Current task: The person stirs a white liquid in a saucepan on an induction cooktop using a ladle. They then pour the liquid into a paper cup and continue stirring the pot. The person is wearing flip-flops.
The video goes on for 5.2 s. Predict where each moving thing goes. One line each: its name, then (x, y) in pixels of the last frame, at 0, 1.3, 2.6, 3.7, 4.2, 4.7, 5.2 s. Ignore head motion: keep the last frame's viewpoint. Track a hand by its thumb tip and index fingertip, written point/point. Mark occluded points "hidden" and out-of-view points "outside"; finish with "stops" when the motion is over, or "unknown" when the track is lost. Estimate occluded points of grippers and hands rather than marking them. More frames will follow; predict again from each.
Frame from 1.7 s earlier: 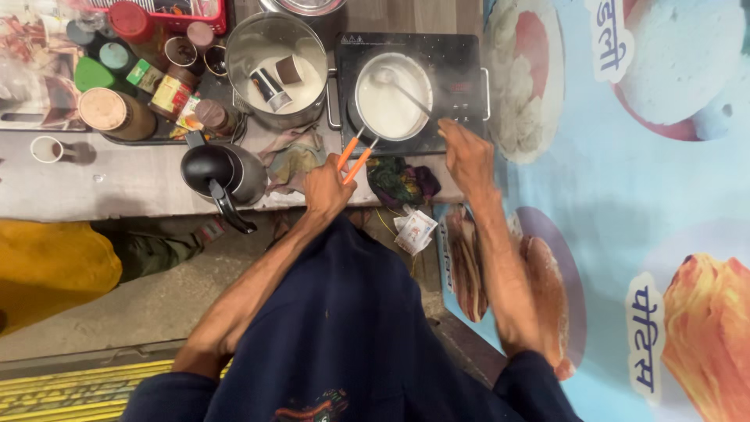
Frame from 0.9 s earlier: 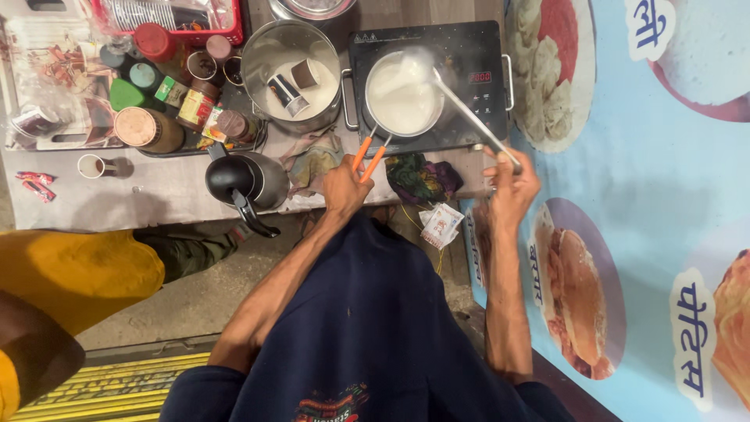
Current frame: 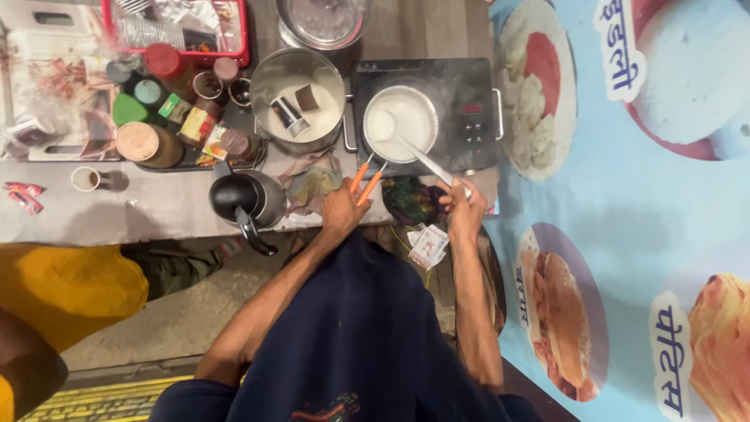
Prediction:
long steel ladle: (417, 154) (418, 149) (433, 151) (418, 155) (458, 141) (423, 149) (450, 148)
right hand: (456, 182)/(454, 176) (453, 177)/(450, 170) (466, 193)/(464, 185) (451, 172)/(449, 168) (492, 195)/(491, 184) (449, 166)/(447, 164) (481, 200)/(481, 189)

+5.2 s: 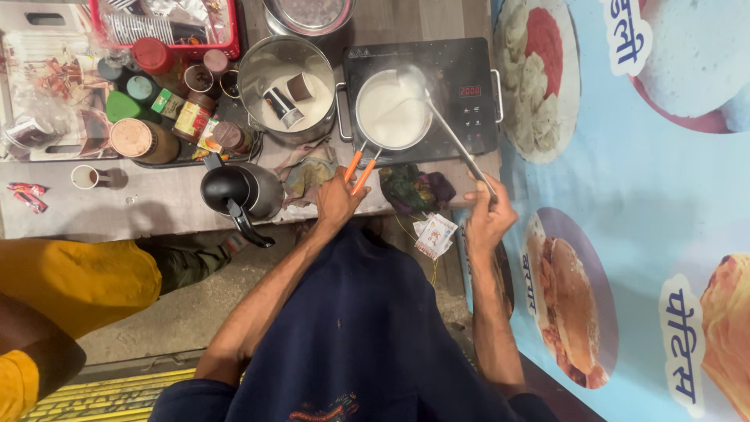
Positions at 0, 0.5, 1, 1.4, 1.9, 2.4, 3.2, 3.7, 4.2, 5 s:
long steel ladle: (448, 131) (426, 137) (451, 120) (422, 112) (430, 145) (456, 132) (416, 136) (447, 129) (428, 139) (460, 122)
right hand: (481, 184)/(480, 173) (453, 148)/(451, 146) (487, 171)/(485, 163) (456, 141)/(456, 134) (459, 140)/(454, 139) (485, 184)/(485, 177) (450, 158)/(449, 156) (481, 186)/(479, 174) (449, 148)/(450, 145) (498, 182)/(497, 174)

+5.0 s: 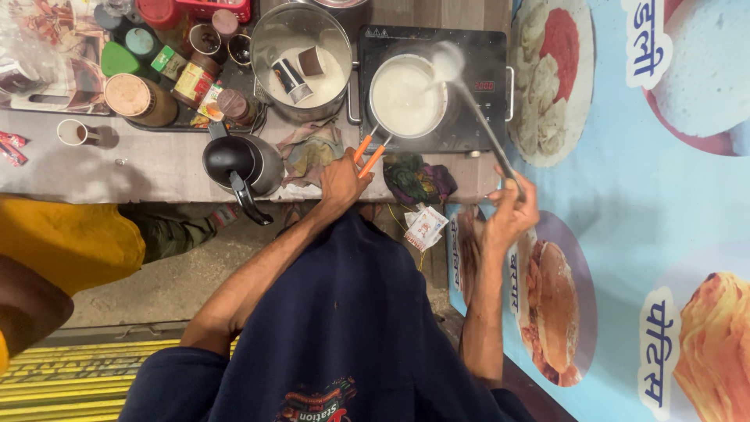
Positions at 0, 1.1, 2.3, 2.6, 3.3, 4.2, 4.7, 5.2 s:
long steel ladle: (478, 115) (483, 113) (485, 114) (447, 126) (451, 123) (433, 131) (449, 117) (442, 141)
right hand: (509, 180)/(508, 172) (514, 177)/(515, 166) (516, 181)/(515, 171) (477, 163)/(476, 153) (477, 170)/(477, 164) (468, 161)/(465, 156) (480, 158)/(480, 145) (471, 143)/(468, 146)

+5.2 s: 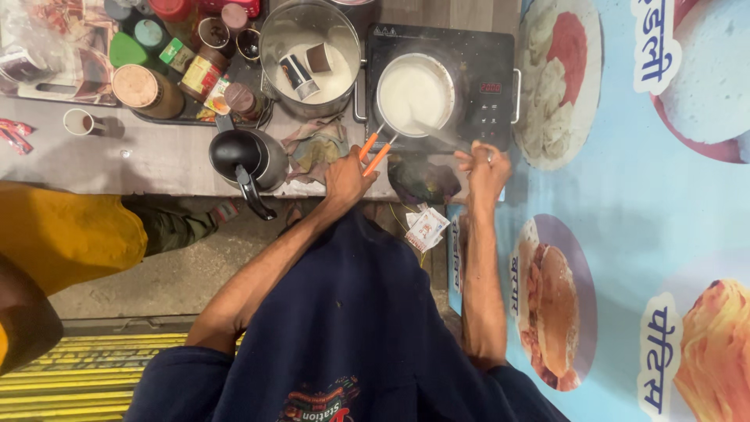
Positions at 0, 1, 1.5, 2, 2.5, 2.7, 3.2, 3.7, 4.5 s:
long steel ladle: (446, 140) (439, 130) (488, 120) (443, 130) (476, 117) (492, 109) (440, 130) (487, 107) (445, 135)
right hand: (476, 143)/(472, 146) (467, 145)/(464, 144) (514, 185)/(513, 175) (465, 150)/(464, 148) (502, 175)/(502, 168) (518, 180)/(519, 170) (469, 147)/(465, 145) (518, 173)/(519, 163) (483, 171)/(480, 167)

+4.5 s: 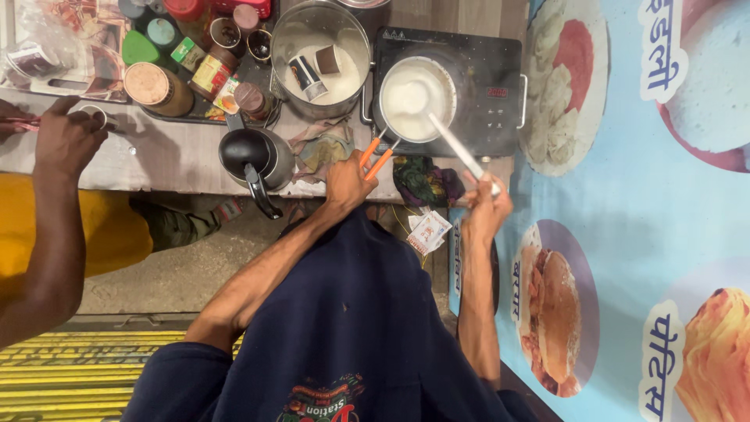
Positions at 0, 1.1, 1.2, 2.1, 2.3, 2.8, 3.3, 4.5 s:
long steel ladle: (450, 138) (438, 144) (436, 139) (452, 120) (442, 137) (438, 113) (420, 117) (471, 128)
right hand: (488, 174)/(485, 170) (471, 153)/(467, 157) (470, 163)/(468, 159) (469, 136)/(471, 135) (460, 146)/(465, 145) (450, 130)/(451, 132) (433, 138)/(435, 139) (504, 179)/(504, 169)

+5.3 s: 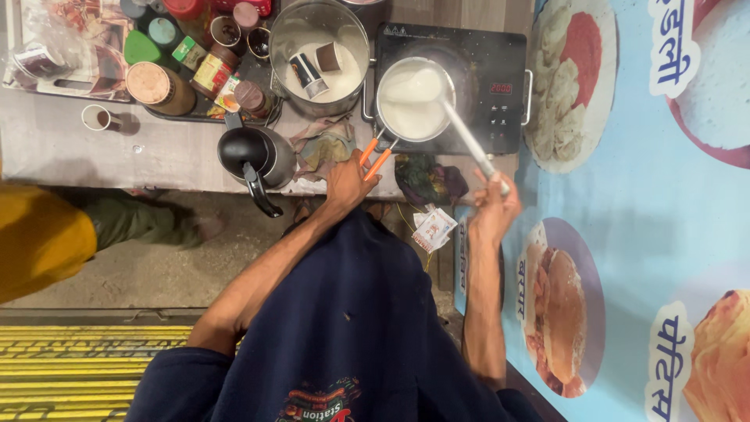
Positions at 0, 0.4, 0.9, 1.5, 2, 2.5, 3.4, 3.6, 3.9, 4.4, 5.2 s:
long steel ladle: (463, 132) (454, 123) (442, 142) (486, 127) (436, 143) (459, 127) (444, 142) (449, 160) (454, 142) (457, 158) (460, 151)
steel saucepan with orange handle: (416, 101) (415, 102) (416, 100) (416, 102) (414, 103) (414, 98) (425, 106) (423, 124) (418, 115) stops
small paper cup: (98, 118) (98, 118) (98, 118) (98, 118) (98, 118) (98, 118) (98, 118) (98, 118) (98, 118) (116, 112) (173, 113)
left hand: (379, 176)/(363, 165) (379, 177)/(364, 165) (380, 176)/(365, 164) (380, 177)/(365, 165) (375, 180)/(366, 164) (375, 180)/(367, 164) (394, 192)/(370, 170) (381, 201)/(364, 173) (169, 145)/(152, 139) (105, 111)/(42, 103) (204, 130)/(125, 84)
right hand: (495, 174)/(493, 168) (484, 160)/(484, 150) (477, 149)/(473, 150) (516, 190)/(516, 181) (469, 156)/(465, 156) (486, 175)/(484, 169) (471, 167)/(470, 165) (478, 179)/(477, 181) (474, 193)/(471, 190) (457, 175)/(451, 179) (482, 191)/(480, 185)

